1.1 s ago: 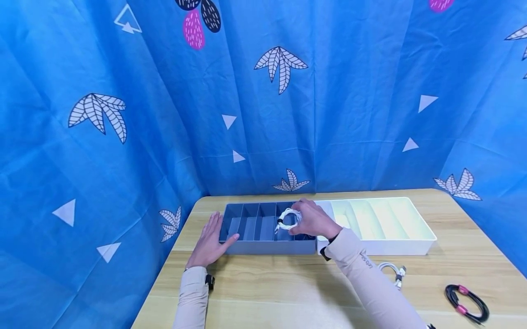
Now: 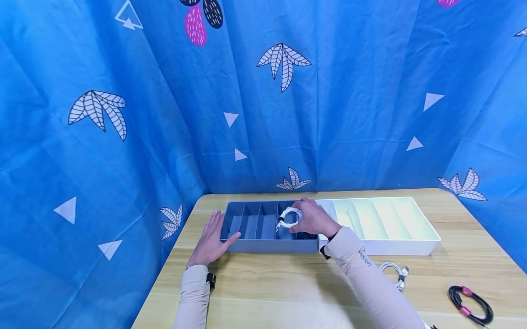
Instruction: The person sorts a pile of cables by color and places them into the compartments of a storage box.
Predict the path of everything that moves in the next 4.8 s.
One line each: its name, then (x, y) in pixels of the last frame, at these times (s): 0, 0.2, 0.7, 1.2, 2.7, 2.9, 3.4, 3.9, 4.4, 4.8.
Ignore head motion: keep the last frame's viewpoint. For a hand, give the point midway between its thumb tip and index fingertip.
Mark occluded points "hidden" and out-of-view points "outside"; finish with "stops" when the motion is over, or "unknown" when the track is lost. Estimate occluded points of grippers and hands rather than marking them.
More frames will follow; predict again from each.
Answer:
right hand: (288, 221) (288, 220) (287, 222) (287, 222) (285, 223) (286, 222) (288, 218) (291, 217) (296, 216) (302, 216)

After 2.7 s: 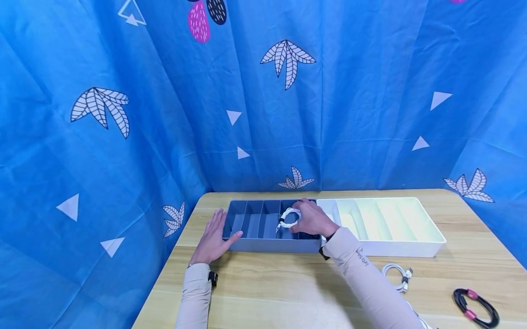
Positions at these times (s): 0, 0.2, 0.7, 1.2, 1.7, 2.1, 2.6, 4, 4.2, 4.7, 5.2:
right hand: (288, 222) (289, 221) (290, 217) (294, 216) (299, 215) (305, 215) (315, 215) (358, 221) (364, 222) (380, 226) (396, 232)

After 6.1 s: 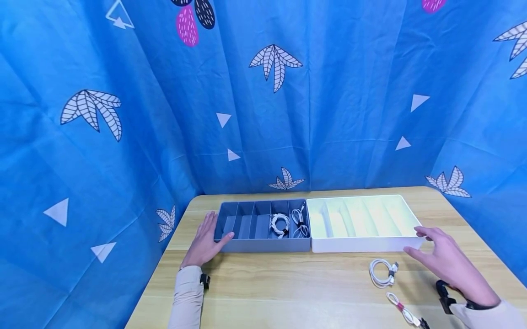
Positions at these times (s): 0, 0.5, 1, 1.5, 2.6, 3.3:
right hand: (409, 239) (420, 245) (432, 259) (437, 269) (442, 290) (445, 297)

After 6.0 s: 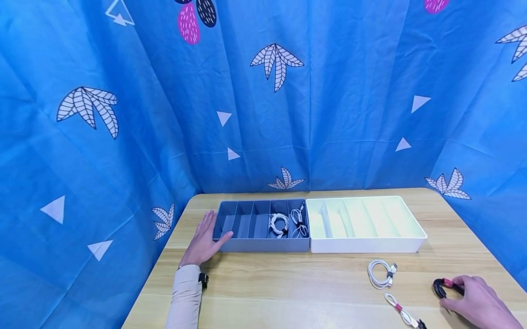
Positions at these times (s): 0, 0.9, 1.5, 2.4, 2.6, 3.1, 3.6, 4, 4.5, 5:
coiled black cable with red ties: hidden (442, 281) (427, 271) (410, 261) (408, 259) (403, 255) (396, 249) (391, 246) (385, 244) (378, 240)

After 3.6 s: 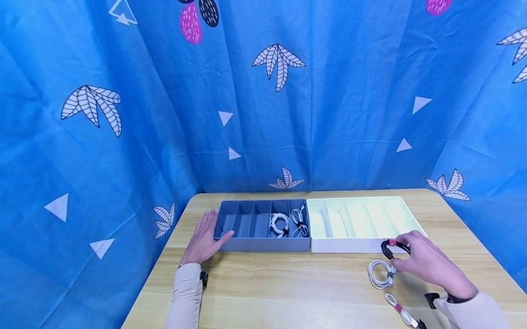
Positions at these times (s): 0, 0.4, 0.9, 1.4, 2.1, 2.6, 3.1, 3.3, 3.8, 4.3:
coiled black cable with red ties: (396, 249) (391, 246) (386, 244) (378, 240) (371, 235) (364, 230) (359, 225) (357, 225) (351, 221) (345, 218)
right hand: (391, 252) (386, 250) (381, 248) (373, 244) (365, 241) (359, 235) (353, 231) (351, 230) (346, 225) (340, 222)

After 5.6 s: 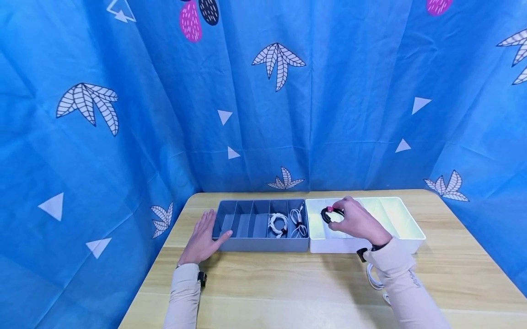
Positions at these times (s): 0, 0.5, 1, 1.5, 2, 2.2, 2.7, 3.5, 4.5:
coiled black cable with red ties: (333, 216) (330, 215) (328, 214) (326, 214) (323, 214) stops
right hand: (328, 219) (326, 218) (323, 218) (321, 218) (319, 219) stops

